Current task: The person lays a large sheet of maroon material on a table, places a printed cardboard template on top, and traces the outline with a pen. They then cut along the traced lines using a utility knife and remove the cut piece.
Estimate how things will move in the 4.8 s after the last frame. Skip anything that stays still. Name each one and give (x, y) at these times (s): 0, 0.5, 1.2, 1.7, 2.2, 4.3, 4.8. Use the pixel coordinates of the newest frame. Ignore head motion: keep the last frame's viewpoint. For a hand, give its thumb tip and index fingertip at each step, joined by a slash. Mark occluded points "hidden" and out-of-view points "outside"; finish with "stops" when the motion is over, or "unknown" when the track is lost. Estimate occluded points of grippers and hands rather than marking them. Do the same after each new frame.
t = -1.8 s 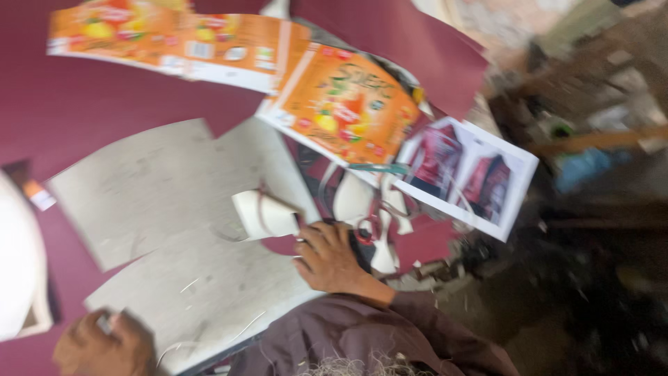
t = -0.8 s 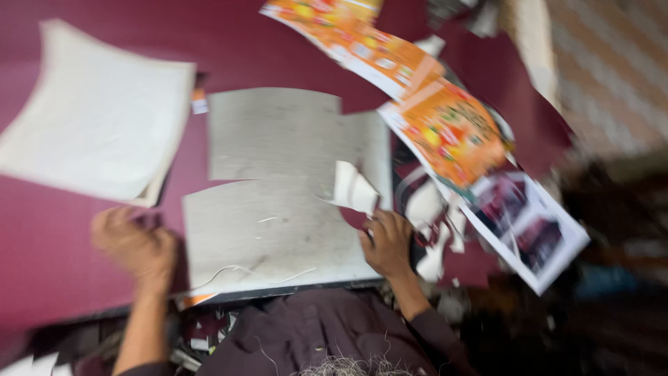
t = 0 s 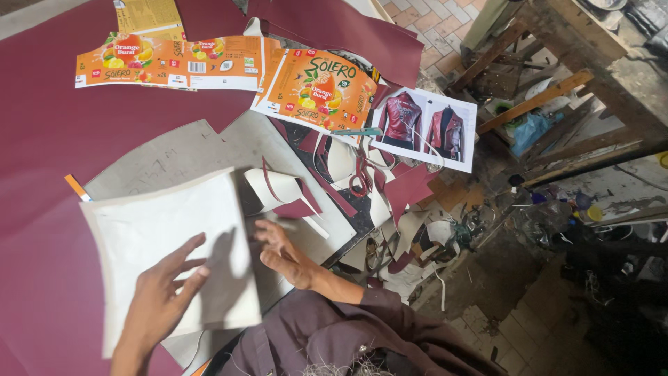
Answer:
square cardboard template, white back and orange print with green bars: (172, 256) (194, 250) (194, 262) (151, 260) (214, 193) (256, 71) (256, 71)
left hand: (206, 270)/(192, 240) (166, 309)/(140, 300) (196, 305)/(195, 294) (184, 306)/(177, 292) (245, 326)/(256, 321) outside outside
right hand: (263, 260)/(260, 227) (276, 252)/(266, 227) (285, 241)/(284, 224) (282, 258)/(274, 231) (302, 216)/(298, 196) (236, 134)/(232, 129) (225, 194)/(214, 182)

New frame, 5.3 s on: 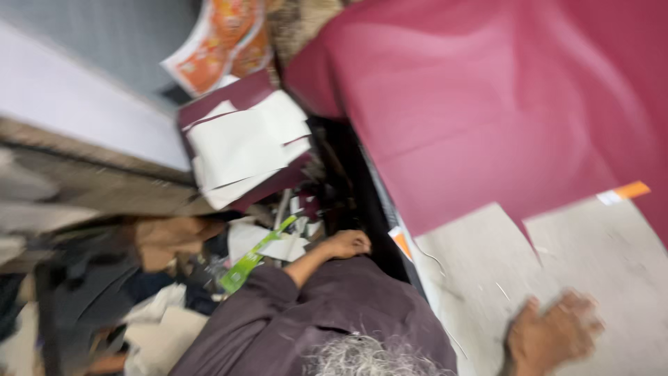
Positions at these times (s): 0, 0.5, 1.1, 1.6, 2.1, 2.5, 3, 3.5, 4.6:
orange Solero cardboard template with white back: outside outside outside outside outside outside (491, 375) hidden hidden
left hand: (369, 250)/(369, 246) (373, 265)/(366, 256) (441, 348)/(442, 337) outside outside outside outside outside (351, 226)/(355, 221)
right hand: (530, 299)/(576, 292) outside outside outside outside outside outside outside (469, 344)/(475, 339)

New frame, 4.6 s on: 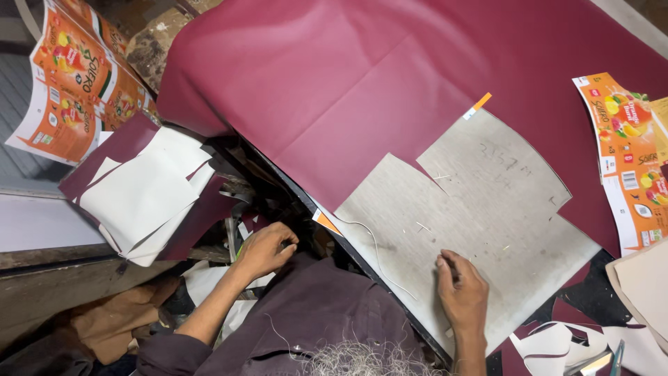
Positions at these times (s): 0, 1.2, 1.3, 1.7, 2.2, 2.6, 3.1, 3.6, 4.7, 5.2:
long curved orange cardboard template: (626, 162) (626, 162) (540, 117) (644, 66) (627, 135) stops
yellow printed cardboard template: (658, 125) (658, 125) (658, 125) (658, 125) (640, 42) (605, 68) outside outside outside outside
large maroon leather sheet: (386, 84) (313, 88) (312, 91) (314, 26) (317, 8) (321, 47) (313, 7) (323, 18) (343, 22) (286, 58)
left hand: (291, 249)/(292, 242) (175, 170)/(155, 178) (177, 172)/(158, 182) (155, 127)/(147, 133) (178, 104)/(171, 112) (156, 136)/(152, 142) (144, 111)/(160, 102) (165, 109)/(174, 114) (170, 131)/(172, 132) (153, 148)/(156, 147)
right hand: (440, 263)/(442, 255) (527, 164)/(561, 144) (525, 166)/(583, 141) (595, 122)/(626, 144) (553, 93)/(619, 96) (567, 117)/(585, 107) outside outside (565, 203)/(559, 187) (489, 262)/(479, 246)

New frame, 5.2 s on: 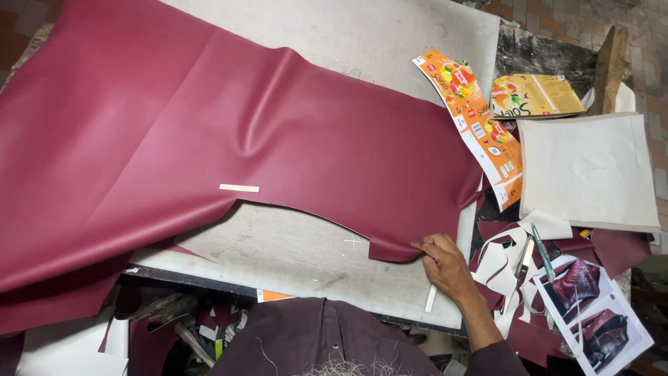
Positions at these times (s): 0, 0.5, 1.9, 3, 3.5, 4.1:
long curved orange cardboard template: (475, 125) (475, 125) (475, 125) (487, 131) (540, 106) (520, 114)
large maroon leather sheet: (188, 141) (183, 159) (231, 60) (355, 179) stops
left hand: (74, 262)/(77, 261) (46, 260)/(42, 259) (183, 12)/(158, 11) (349, 200)/(340, 169) (342, 206)/(334, 175) (412, 208)/(401, 174)
right hand: (429, 255)/(416, 245) (422, 244)/(420, 235) (417, 254)/(438, 233) (500, 202)/(514, 165) (576, 155)/(586, 138) (503, 198)/(501, 194)

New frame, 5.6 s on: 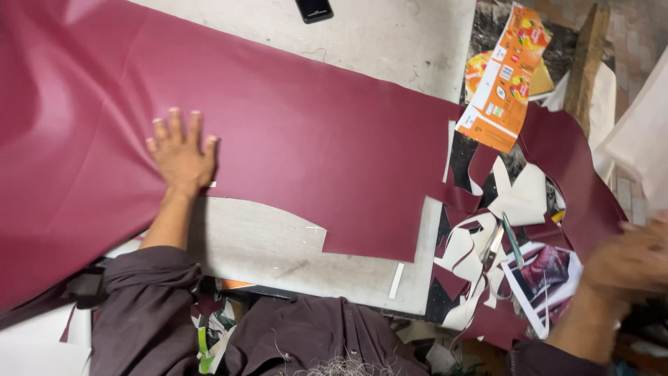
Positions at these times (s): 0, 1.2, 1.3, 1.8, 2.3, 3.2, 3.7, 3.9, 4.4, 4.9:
square cardboard template, white back and orange print with green bars: (642, 136) (369, 134) (371, 142) (324, 184) (377, 125) (364, 134) (362, 127) (361, 127) (372, 142) (365, 134)
left hand: (216, 135)/(195, 108) (326, 142)/(322, 113) (318, 141)/(316, 110) (315, 131)/(358, 124) (356, 168)/(359, 137) (320, 142)/(316, 116) (317, 141)/(312, 112) (320, 142)/(315, 114) (324, 161)/(324, 129) (322, 158)/(319, 129)
right hand: (613, 190)/(640, 177) (407, 204)/(417, 192) (400, 205)/(413, 191) (382, 168)/(391, 118) (405, 163)/(428, 168) (406, 179)/(417, 174) (405, 199)/(412, 206) (410, 197)/(414, 201) (417, 213)/(422, 213) (415, 206)/(422, 206)

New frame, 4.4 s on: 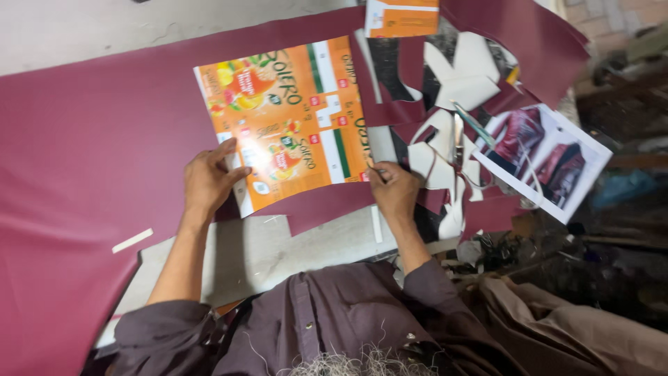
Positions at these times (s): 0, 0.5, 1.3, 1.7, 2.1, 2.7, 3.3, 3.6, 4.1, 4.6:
square cardboard template, white back and orange print with green bars: (287, 123) (275, 120) (288, 122) (285, 123) (281, 123) (274, 121) (266, 122) (280, 120) stops
left hand: (251, 171)/(231, 139) (248, 169)/(228, 140) (252, 172)/(229, 141) (250, 172)/(227, 142) (259, 161)/(265, 138) (291, 157)/(278, 123) (288, 155)/(273, 119) (302, 158)/(287, 124) (297, 155)/(281, 120) (297, 152)/(280, 118)
right hand: (370, 170)/(375, 166) (364, 165)/(371, 160) (369, 165)/(373, 160) (367, 163)/(372, 158) (359, 167)/(367, 163) (287, 116)/(291, 82) (281, 98)/(288, 59) (325, 170)/(336, 137) (329, 198)/(339, 165) (274, 119)/(285, 85)

